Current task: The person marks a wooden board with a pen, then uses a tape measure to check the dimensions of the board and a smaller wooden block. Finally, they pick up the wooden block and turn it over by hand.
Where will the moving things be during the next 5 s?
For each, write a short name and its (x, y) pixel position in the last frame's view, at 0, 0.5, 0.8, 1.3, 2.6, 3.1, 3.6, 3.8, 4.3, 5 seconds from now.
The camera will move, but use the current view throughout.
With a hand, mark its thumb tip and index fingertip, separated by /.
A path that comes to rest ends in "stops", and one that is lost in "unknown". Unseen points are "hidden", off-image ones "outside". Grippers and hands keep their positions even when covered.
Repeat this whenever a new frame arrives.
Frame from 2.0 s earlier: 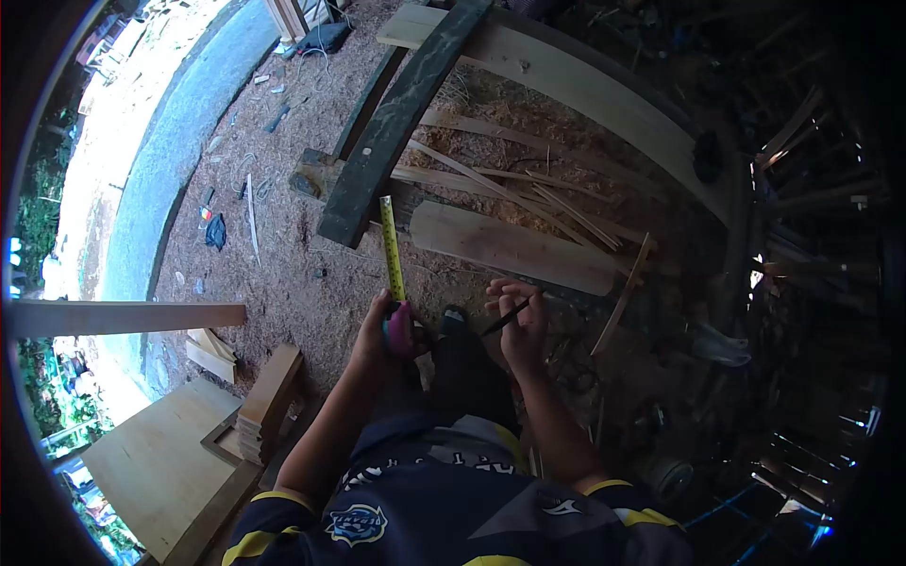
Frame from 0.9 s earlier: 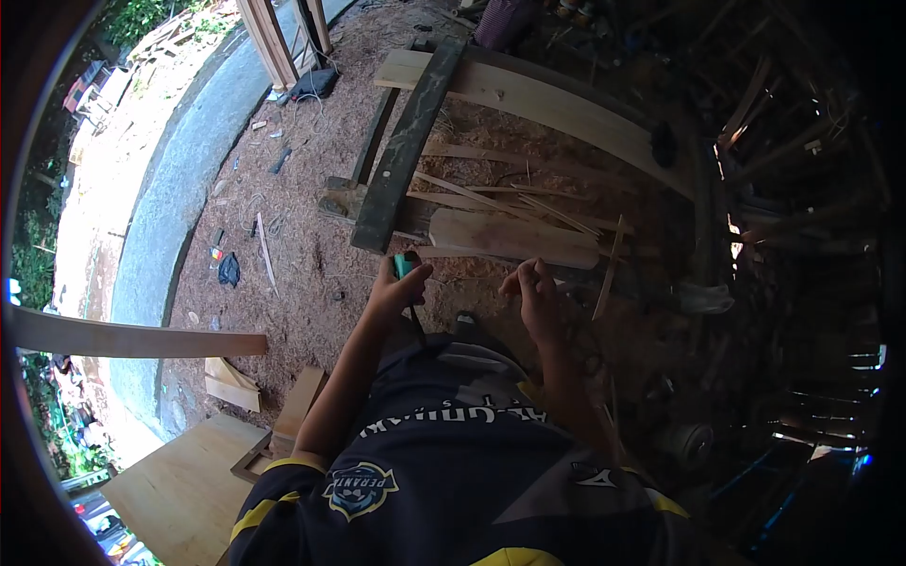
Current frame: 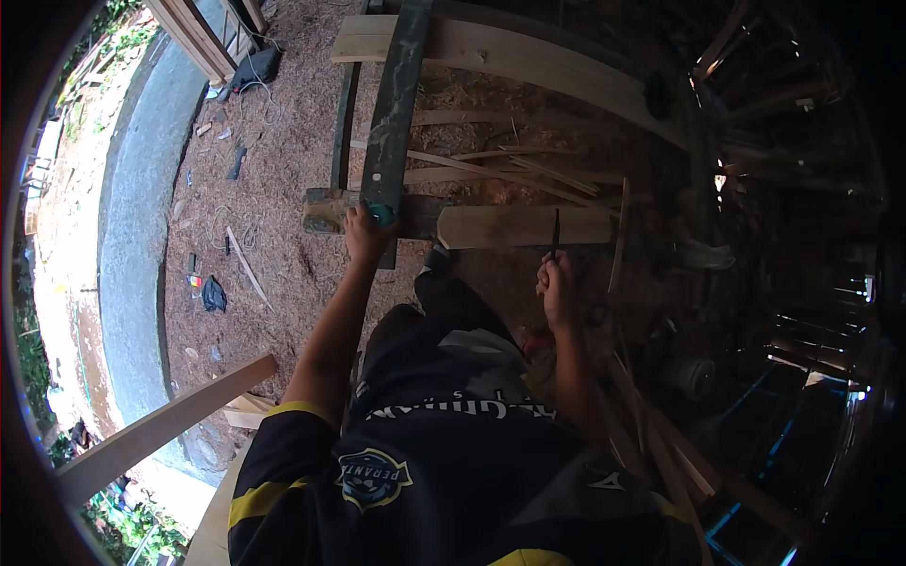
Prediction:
black pen: (555, 236) (444, 191) (405, 229) (405, 230) (495, 217) stops
left hand: (396, 222)/(365, 205) (375, 226)/(359, 211) (358, 249)/(348, 239) (323, 265)/(317, 255) (449, 212)/(447, 194) stops
right hand: (548, 259)/(542, 263) (446, 211)/(445, 214) (395, 232)/(402, 228) (393, 234)/(402, 226) (469, 215)/(474, 214) stops

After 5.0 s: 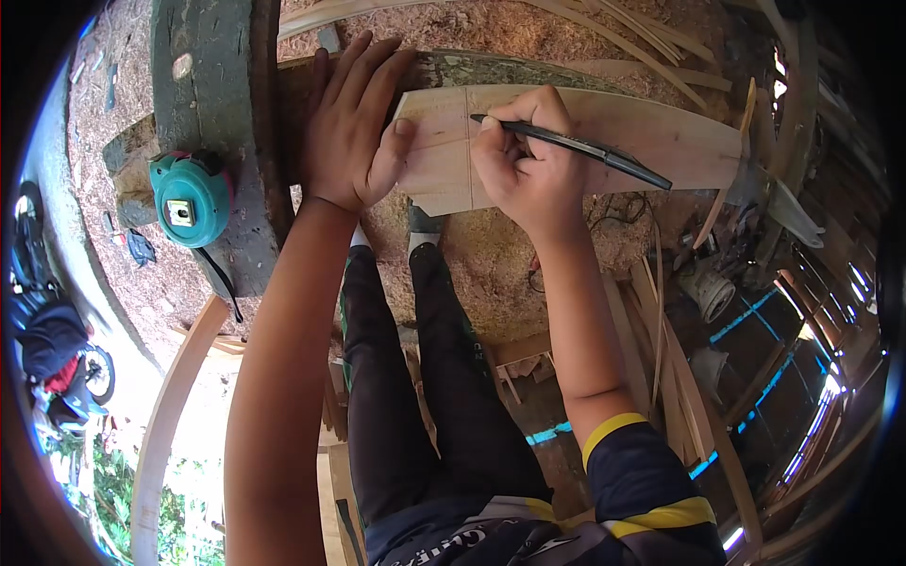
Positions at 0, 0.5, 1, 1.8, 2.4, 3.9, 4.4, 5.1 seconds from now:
black pen: (573, 146) (572, 148) (573, 148) (573, 148) (573, 147) (593, 207) (585, 195) (578, 192)
right hand: (483, 124)/(500, 125) (481, 123)/(500, 127) (483, 126)/(500, 128) (482, 126)/(499, 127) (483, 125)/(499, 126) (561, 125)/(563, 108) (505, 179)/(516, 178) (489, 180)/(501, 177)

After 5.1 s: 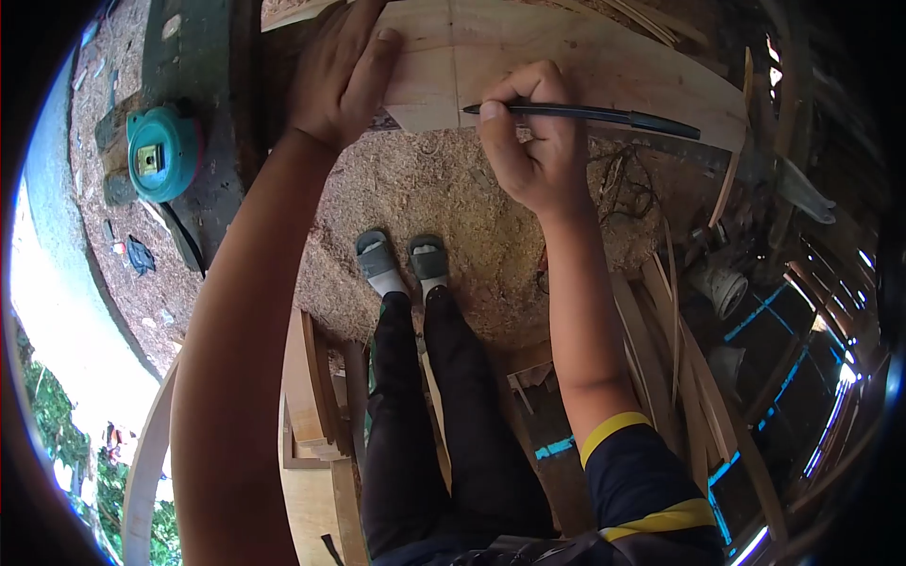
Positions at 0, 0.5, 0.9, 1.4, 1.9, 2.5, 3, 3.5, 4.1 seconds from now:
left hand: (379, 36)/outside (391, 29)/outside stops

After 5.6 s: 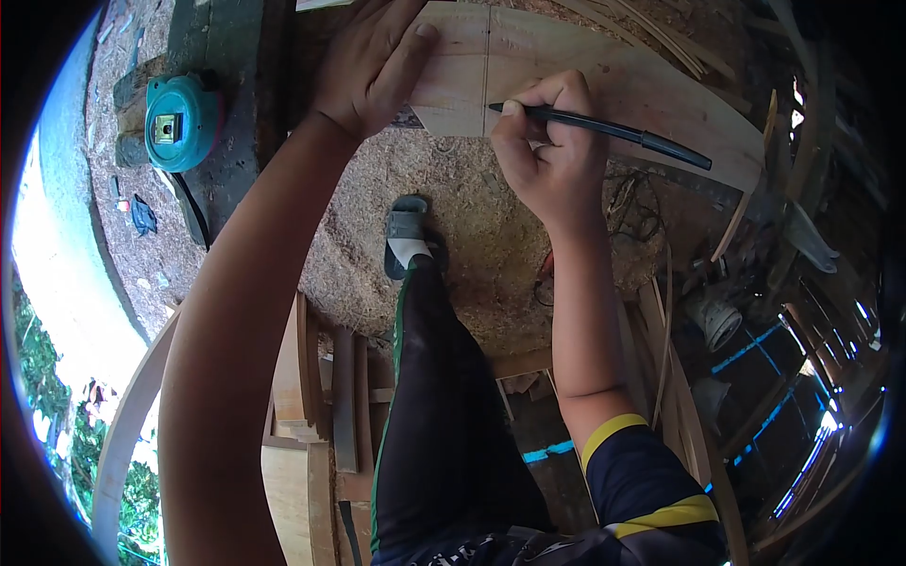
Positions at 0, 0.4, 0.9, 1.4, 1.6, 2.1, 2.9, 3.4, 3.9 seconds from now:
black pen: (603, 129) (601, 130) (603, 128) (603, 129) (603, 130) (599, 134) (608, 76) outside (305, 48)
left hand: (431, 29)/outside (431, 31)/outside (431, 30)/outside (428, 30)/outside (431, 29)/outside (428, 30)/outside (440, 28)/outside (43, 222)/(124, 114) (166, 167)/(123, 94)
right hand: (504, 111)/(522, 109) (502, 114)/(520, 108) (500, 113)/(519, 109) (500, 114)/(518, 110) (502, 113)/(521, 113) (500, 117)/(523, 114) (524, 99)/(541, 108) (360, 71)/(407, 102) (299, 126)/(325, 116)

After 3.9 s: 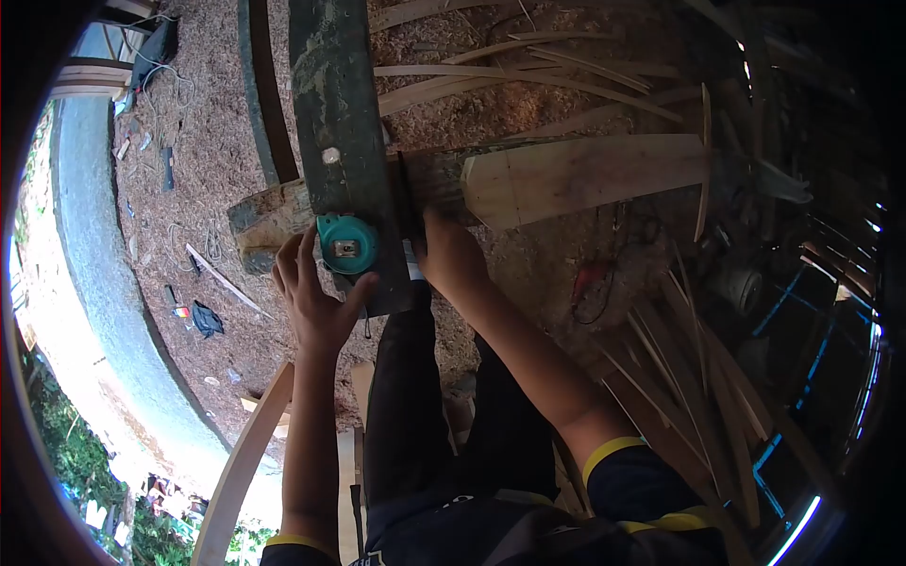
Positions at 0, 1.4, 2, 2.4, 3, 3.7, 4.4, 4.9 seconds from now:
teal tape measure: (347, 245) (534, 297) stops
left hand: (362, 271)/(313, 228) (524, 221)/(513, 227) (520, 209)/(517, 207) (509, 212)/(512, 202) stops
right hand: (417, 238)/(430, 230) (538, 303)/(525, 275) (526, 266)/(526, 268) (526, 257)/(524, 260) (522, 258)/(517, 259) (524, 260)/(518, 264) (519, 258)/(515, 263) (516, 262)/(506, 260)

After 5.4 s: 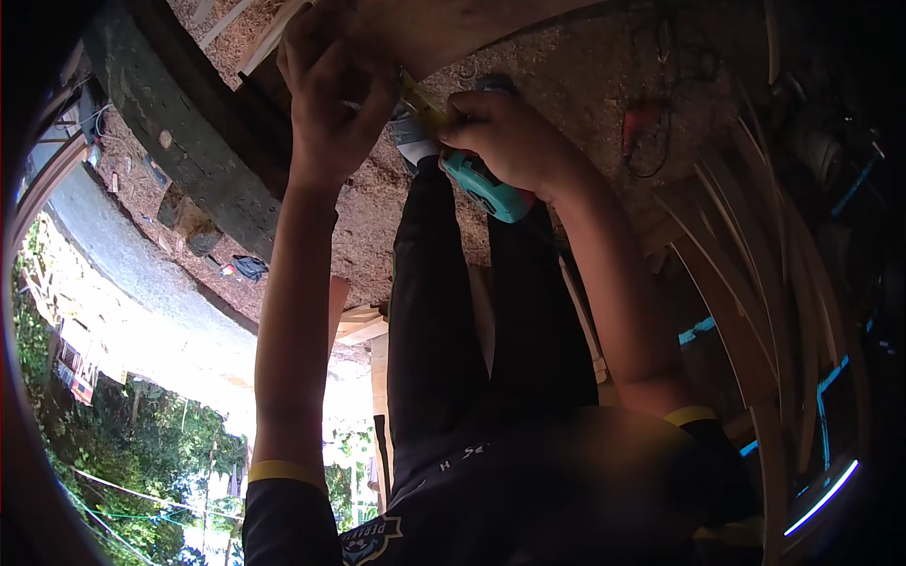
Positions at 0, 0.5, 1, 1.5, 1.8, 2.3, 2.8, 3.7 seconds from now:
teal tape measure: (487, 187) (487, 186) (485, 185) (481, 191) (482, 194) (481, 195) (577, 171) outside
left hand: (390, 69)/(385, 60) (390, 69)/(385, 61) (391, 71)/(385, 65) (376, 68)/(385, 53) (356, 63)/(379, 32) (377, 82)/(384, 52) (392, 128)/(387, 99) (423, 88)/(430, 84)
right hand: (443, 136)/(434, 138) (443, 135)/(437, 140) (442, 134)/(437, 140) (445, 140)/(437, 144) (441, 140)/(442, 143) (441, 140)/(433, 133) (495, 120)/(503, 116) outside

